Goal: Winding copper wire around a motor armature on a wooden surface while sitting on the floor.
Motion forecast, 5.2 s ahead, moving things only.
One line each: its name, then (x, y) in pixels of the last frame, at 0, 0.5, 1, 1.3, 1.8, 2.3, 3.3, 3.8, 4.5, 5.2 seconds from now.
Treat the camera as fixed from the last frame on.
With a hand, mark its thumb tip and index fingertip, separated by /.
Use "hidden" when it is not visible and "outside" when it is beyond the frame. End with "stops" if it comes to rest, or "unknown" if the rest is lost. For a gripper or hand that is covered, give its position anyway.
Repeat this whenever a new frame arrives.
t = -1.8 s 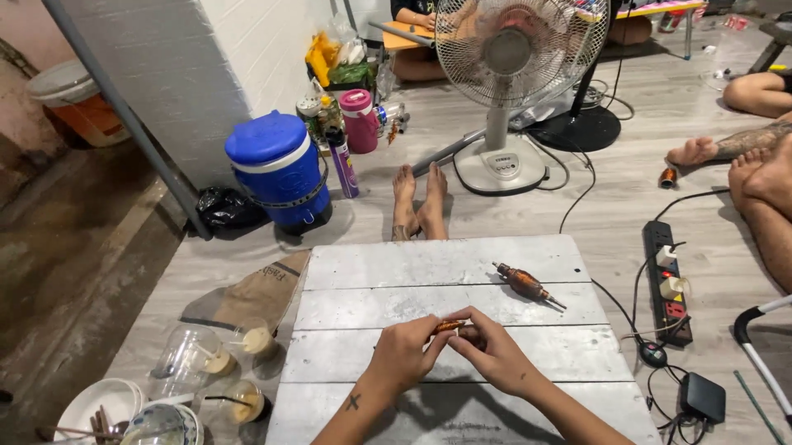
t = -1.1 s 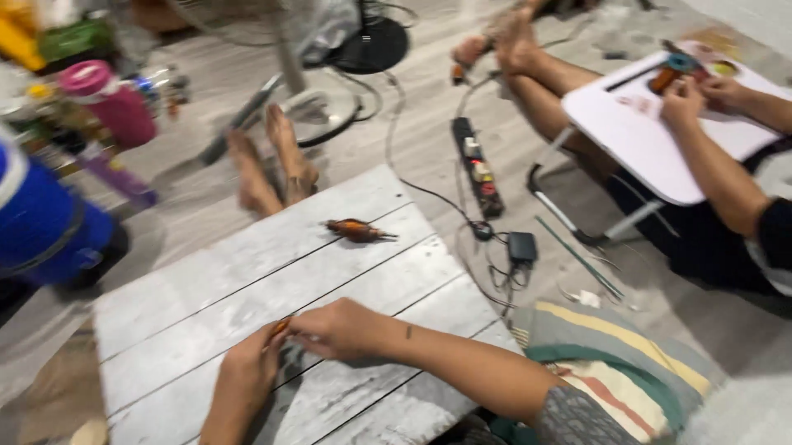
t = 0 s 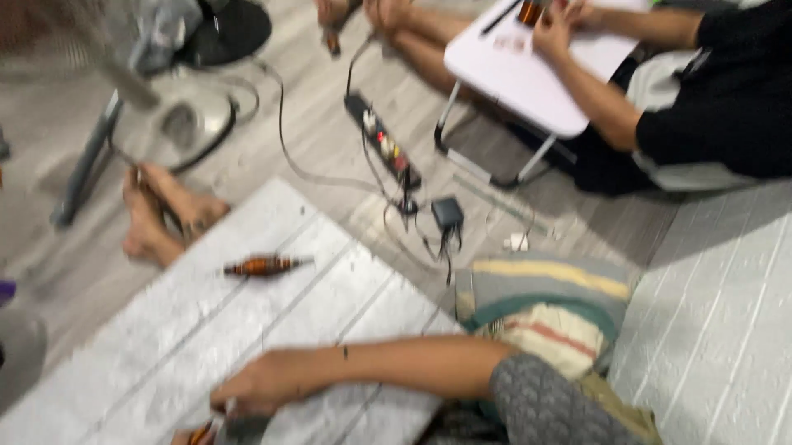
thin rod wrapped with copper wire: hidden (224, 425) (216, 439) outside outside (229, 443) (220, 406) (231, 418) (211, 405) (218, 383)
right hand: (245, 413)/(225, 411) (235, 424)/(236, 415) (248, 425)/(243, 423) outside/(254, 440) (249, 444)/(252, 444) outside/(244, 438) (240, 392)/(236, 387) (238, 394)/(232, 387) (248, 393)/(234, 390) (254, 397)/(234, 377)

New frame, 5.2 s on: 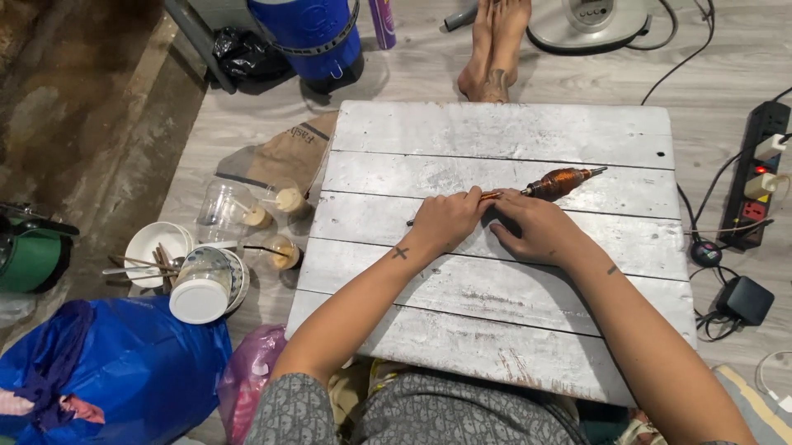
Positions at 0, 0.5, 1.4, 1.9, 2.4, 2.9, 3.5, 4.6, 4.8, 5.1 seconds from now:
copper-wound motor armature: (559, 183) (559, 183) (559, 183) (559, 183) (559, 183) (559, 183) (559, 183) (536, 157) stops
thin rod wrapped with copper wire: (483, 197) (480, 198) (465, 195) (466, 195) (471, 195) (473, 195) (476, 196) (460, 189) (456, 180) (445, 152)
green and white electric fly swatter: hidden hidden outside outside outside (680, 306) (685, 264) stops
left hand: (486, 201)/(470, 202) (483, 204)/(467, 203) (471, 198)/(451, 201) (476, 199)/(451, 201) (479, 197)/(455, 202) (482, 197)/(458, 200) (487, 199)/(466, 201) (468, 191)/(448, 197) (463, 182)/(442, 188) (453, 156)/(436, 160)
right hand: (494, 229)/(492, 204) (494, 227)/(488, 207) outside unknown

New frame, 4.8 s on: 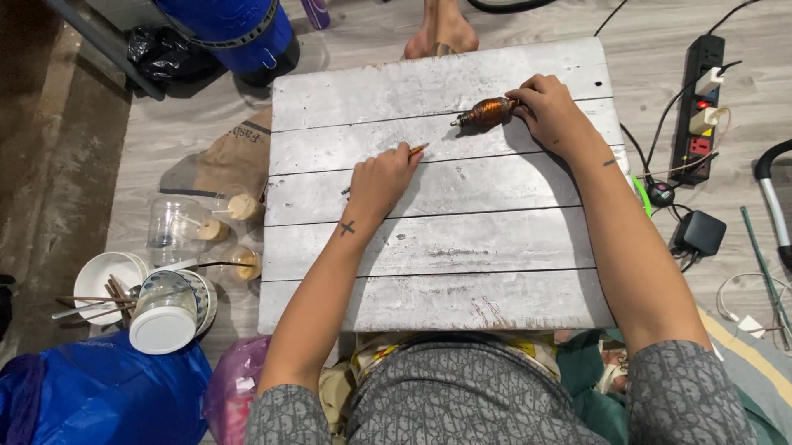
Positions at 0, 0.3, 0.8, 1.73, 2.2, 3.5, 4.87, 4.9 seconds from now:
copper-wound motor armature: (488, 114) (485, 113) (488, 113) (494, 109) (495, 108) (482, 105) (467, 123) (464, 126)
thin rod wrapped with copper wire: (411, 151) (396, 124) (448, 127) (378, 37) (384, 67) (344, 71) (306, 9) (303, 4)
left hand: (418, 153)/(398, 161) (404, 126)/(388, 133) (458, 136)/(443, 148) (384, 39)/(372, 43) (396, 65)/(388, 80) (354, 68)/(350, 85) (323, 1)/(320, 21) outside/(315, 14)
right hand: (514, 110)/(508, 97) (514, 111)/(504, 99) (512, 111)/(505, 98) (519, 119)/(516, 109) (521, 113)/(521, 105) (510, 109)/(507, 104) (496, 126)/(491, 121) (493, 128)/(488, 123)

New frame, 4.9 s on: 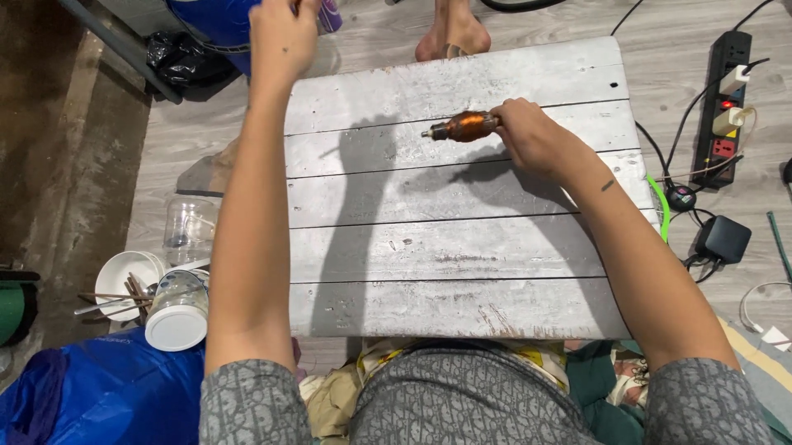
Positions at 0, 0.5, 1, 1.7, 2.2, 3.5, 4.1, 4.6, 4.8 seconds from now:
copper-wound motor armature: (469, 126) (512, 62) (464, 161) (510, 22) (544, 33) (529, 89) (520, 114) (479, 87) (479, 87)
thin rod wrapped with copper wire: (296, 6) (303, 75) (253, 40) (230, 41) (231, 49) (273, 95) (390, 147) (398, 153) (396, 156)
left hand: outside/(309, 16) (317, 70)/(311, 93) (261, 35)/(263, 57) (238, 42)/(244, 74) (236, 50)/(242, 81) (282, 91)/(290, 111) (411, 148)/(400, 146) (411, 155)/(400, 151) (409, 159)/(400, 153)
right hand: (499, 128)/(494, 123) (524, 90)/(516, 100) (499, 156)/(509, 174) (524, 66)/(512, 77) (561, 64)/(564, 86) (553, 98)/(556, 117) (556, 131)/(567, 109) (426, 163)/(424, 159) (424, 167)/(424, 168)

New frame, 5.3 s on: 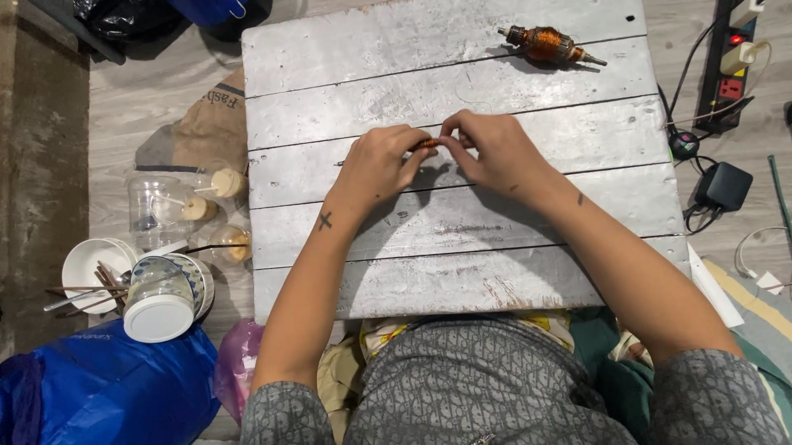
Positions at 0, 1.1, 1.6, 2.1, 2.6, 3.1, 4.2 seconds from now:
thin rod wrapped with copper wire: (423, 143) (419, 135) (420, 124) (431, 146) (433, 155) (420, 123) (432, 113)
left hand: (427, 150)/(430, 140) (431, 138)/(430, 138) (429, 126)/(422, 124) (440, 147)/(434, 145) (442, 155)/(441, 153) (438, 124)/(428, 125) (438, 118)/(422, 122)
right hand: (448, 141)/(446, 134) (447, 144)/(445, 138) (446, 156)/(441, 150) (454, 140)/(450, 133) (457, 129)/(454, 125) (448, 128)/(445, 124) (459, 108)/(459, 105)

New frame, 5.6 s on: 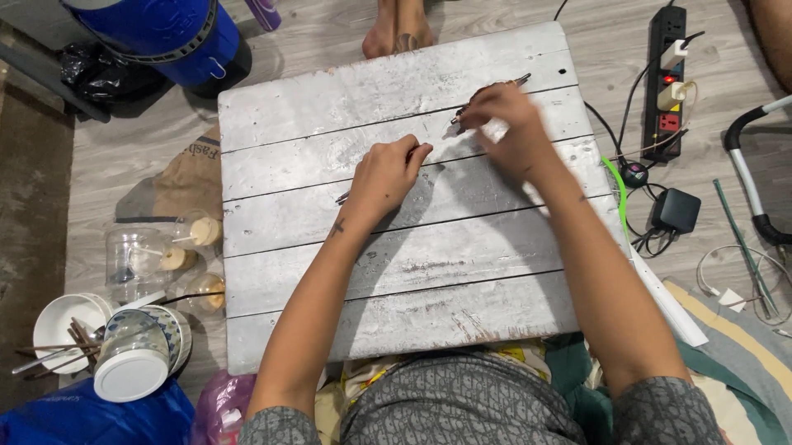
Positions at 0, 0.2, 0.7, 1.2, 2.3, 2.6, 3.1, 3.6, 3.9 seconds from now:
copper-wound motor armature: (488, 99) (488, 99) (496, 101) (497, 98) (468, 112) (471, 115) (504, 50) (449, 169) (456, 124)
thin rod wrapped with copper wire: (412, 153) (422, 159) (394, 119) (417, 182) (283, 113) (286, 112) (305, 155) (275, 66) (259, 84)
left hand: (427, 147)/(415, 164) (435, 155)/(419, 166) (408, 113)/(392, 120) (435, 181)/(419, 184) (303, 104)/(303, 114) (308, 103)/(301, 117) (324, 150)/(324, 157) (291, 53)/(284, 69) (282, 64)/(273, 88)
right hand: (479, 127)/(468, 116) (545, 82)/(523, 60) (518, 102)/(507, 85) (520, 106)/(512, 92) (495, 115)/(486, 108) (490, 110)/(491, 107) (505, 78)/(495, 89) (479, 160)/(476, 172) (478, 129)/(482, 143)

